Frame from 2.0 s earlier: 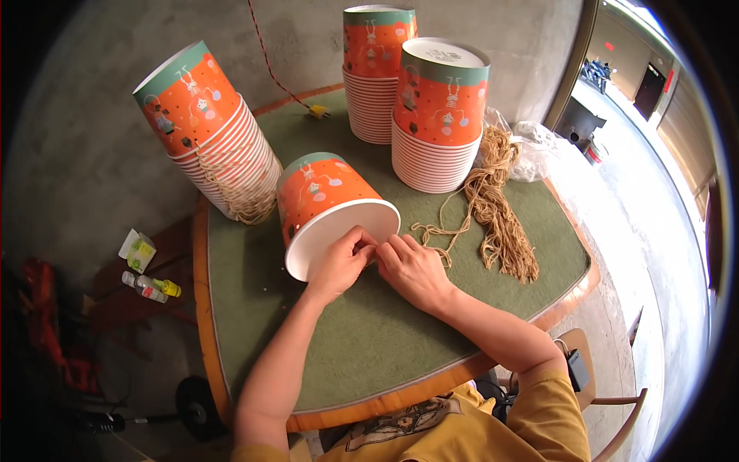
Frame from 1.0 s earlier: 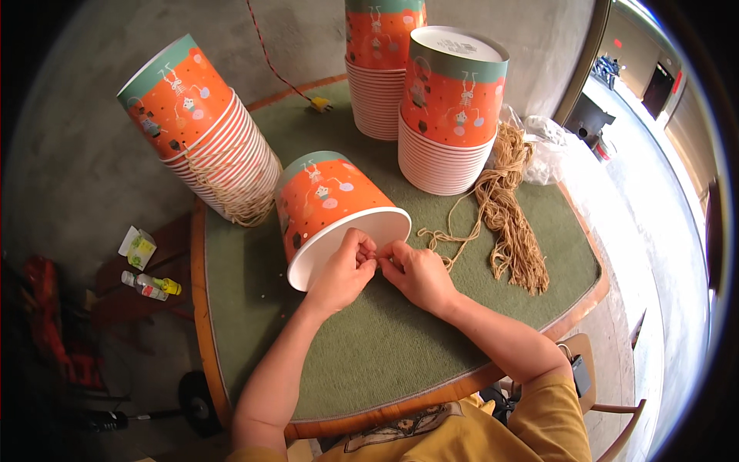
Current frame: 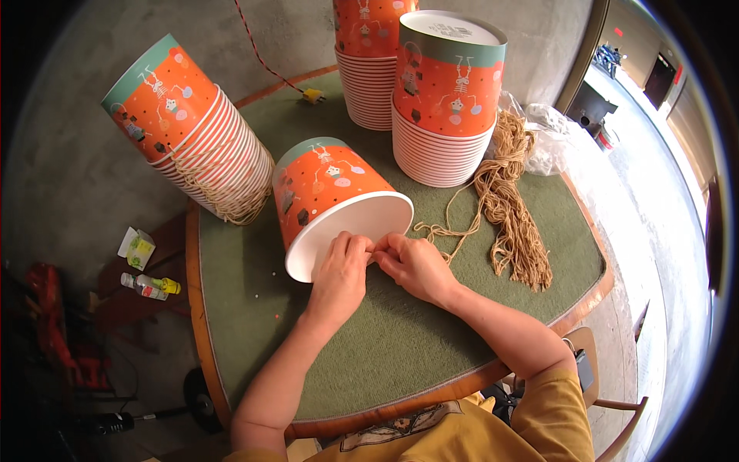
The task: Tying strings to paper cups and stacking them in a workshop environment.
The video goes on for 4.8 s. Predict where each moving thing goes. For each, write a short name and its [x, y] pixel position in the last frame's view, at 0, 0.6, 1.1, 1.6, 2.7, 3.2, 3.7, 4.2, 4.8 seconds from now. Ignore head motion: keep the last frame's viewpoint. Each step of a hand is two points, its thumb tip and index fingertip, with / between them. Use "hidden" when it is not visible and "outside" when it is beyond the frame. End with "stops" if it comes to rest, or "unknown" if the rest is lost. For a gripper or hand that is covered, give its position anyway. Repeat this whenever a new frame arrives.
left hand: [368, 254]/[367, 248] [363, 253]/[356, 251] [365, 253]/[361, 250] [359, 266]/[360, 252] [360, 266]/[357, 251] [358, 265]/[358, 252] stops

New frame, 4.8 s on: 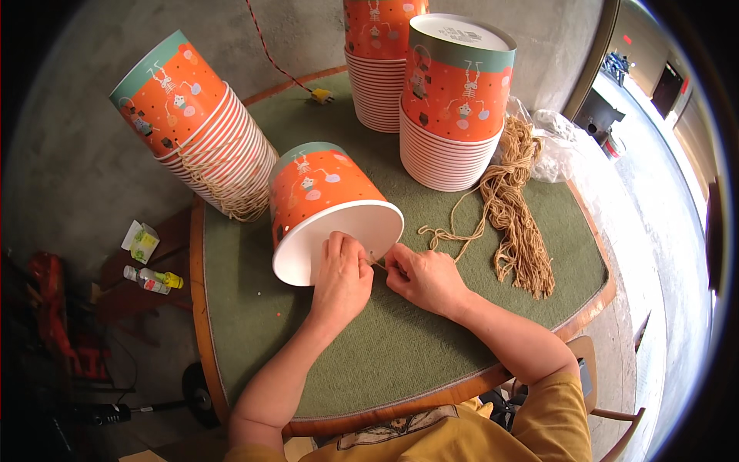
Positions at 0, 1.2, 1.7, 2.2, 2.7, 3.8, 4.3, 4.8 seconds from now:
orange paper cup with green base: [329, 210] [328, 210] [327, 211] [324, 213] [326, 212] [328, 210] [328, 204] [341, 196]
left hand: [358, 262]/[357, 254] [365, 261]/[363, 250] [363, 260]/[362, 251] [360, 253]/[357, 250] [362, 266]/[362, 248] [362, 256]/[357, 252] [364, 252]/[359, 246] [373, 270]/[369, 251]

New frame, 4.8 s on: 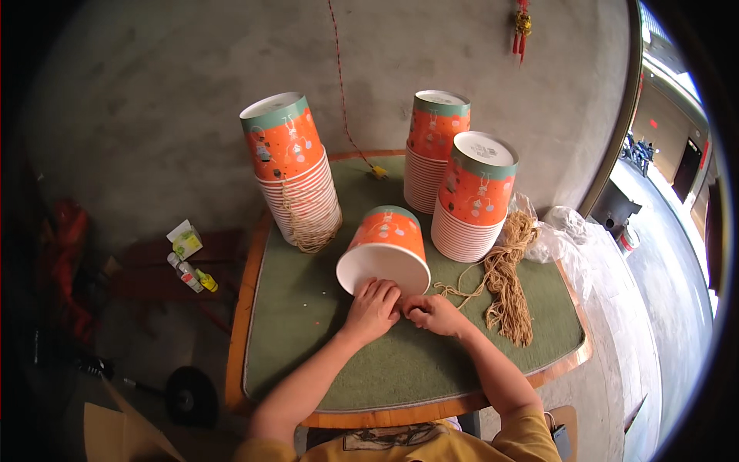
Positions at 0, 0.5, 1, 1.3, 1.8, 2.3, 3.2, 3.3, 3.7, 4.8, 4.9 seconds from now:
orange paper cup with green base: [385, 249] [397, 235] [393, 222] [391, 222] [389, 222] [388, 222] [392, 227] [390, 234] [371, 243] [379, 232] [379, 232]
piece of tan twine: [401, 307] [405, 256] [406, 242] [400, 244] [397, 243] [398, 241] [383, 251] [386, 246] [384, 220] [398, 245] [397, 245]
left hand: [395, 308]/[396, 292] [388, 260]/[389, 253] [395, 250]/[395, 243] [392, 251]/[392, 244] [390, 249]/[393, 238] [395, 246]/[399, 232] [345, 229]/[353, 225] [342, 229]/[350, 226] [331, 220]/[335, 223] [387, 243]/[388, 239] [383, 239]/[383, 236]
right hand: [411, 313]/[409, 313] [424, 260]/[422, 253] [416, 246]/[416, 234] [415, 250]/[413, 238] [413, 253]/[408, 244] [412, 253]/[409, 243] [413, 260]/[409, 261] [417, 254]/[413, 258] [446, 223]/[435, 235] [430, 238]/[419, 261] [429, 251]/[422, 261]

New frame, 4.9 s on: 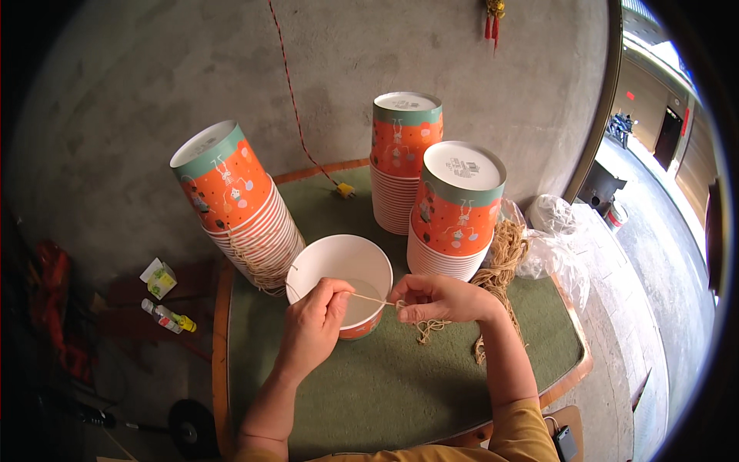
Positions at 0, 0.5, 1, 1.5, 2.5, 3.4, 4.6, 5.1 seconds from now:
piece of tan twine: [363, 297] [309, 285] [343, 299] [314, 310] [356, 261] [353, 274] [345, 272] [345, 271]
left hand: [345, 294]/[345, 290] [299, 279]/[303, 279] [335, 296]/[339, 294] [376, 317]/[384, 304] [344, 324]/[342, 311] [359, 309]/[361, 304] [357, 309]/[350, 298] [359, 306]/[352, 301]
right hand: [402, 300]/[395, 307] [461, 277]/[463, 284] [417, 300]/[414, 284] [403, 285]/[391, 296] [418, 253]/[419, 247] [385, 303]/[386, 292] [367, 303]/[367, 307] [366, 302]/[363, 309]

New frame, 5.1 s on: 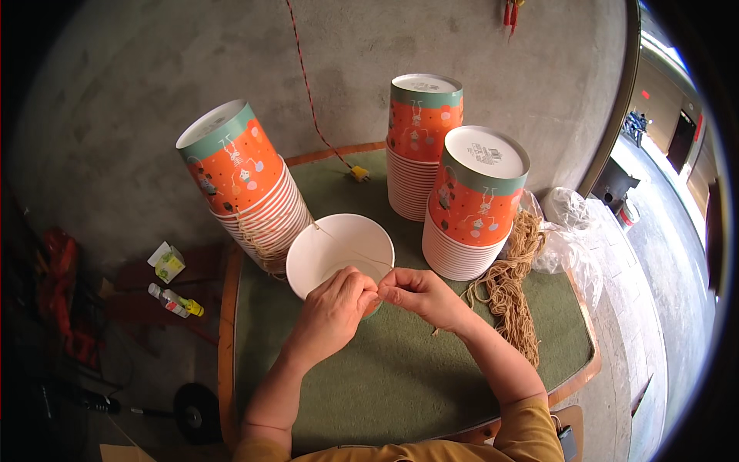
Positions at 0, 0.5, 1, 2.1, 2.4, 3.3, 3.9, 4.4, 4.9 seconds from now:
piece of tan twine: [360, 258] [361, 256] [352, 240] [352, 241] [353, 241] [343, 250] [348, 268] [347, 284] [360, 294]
left hand: [373, 295]/[367, 290] [362, 307]/[356, 294] [355, 295]/[360, 277] [360, 296]/[364, 278] [362, 295]/[366, 278] [360, 293]/[357, 294] [379, 307]/[373, 303] [373, 289]/[370, 294] [381, 287]/[384, 292]
right hand: [380, 291]/[377, 298] [386, 289]/[386, 293] [380, 295]/[382, 289] [375, 289]/[381, 282] [374, 291]/[384, 286] [372, 299]/[382, 291] [395, 292]/[400, 306] [390, 290]/[395, 296] [392, 290]/[392, 298]

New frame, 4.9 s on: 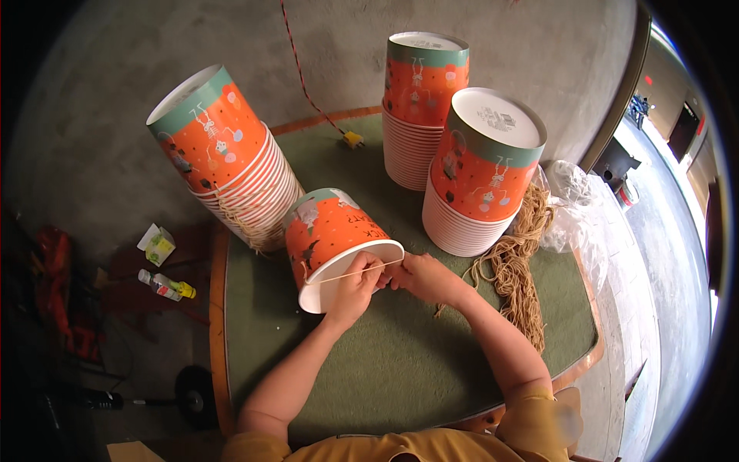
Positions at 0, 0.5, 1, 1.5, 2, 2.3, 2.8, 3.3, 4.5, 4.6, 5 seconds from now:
orange paper cup with green base: [338, 246] [340, 244] [341, 244] [365, 236] [372, 235] [371, 234] [370, 236] [372, 236] [369, 236] stops
piece of tan twine: [356, 271] [357, 269] [377, 263] [355, 272] [357, 256] [356, 251] [344, 266] [354, 264] [340, 268] [335, 267] [332, 268]
left hand: [378, 263]/[382, 268] [385, 272]/[385, 267] [383, 267]/[384, 266] [392, 283]/[398, 274] [399, 285]/[394, 275] [400, 288]/[398, 283] [398, 283]/[399, 282] [400, 284]/[402, 279] [394, 286]/[397, 284] stops
right hand: [391, 267]/[391, 275] [391, 265]/[392, 274] [408, 285]/[415, 284] [386, 298]/[387, 290] [378, 260]/[368, 246] [380, 257]/[370, 240] [404, 298]/[389, 288] [405, 286]/[409, 276] [409, 297]/[406, 288] stops

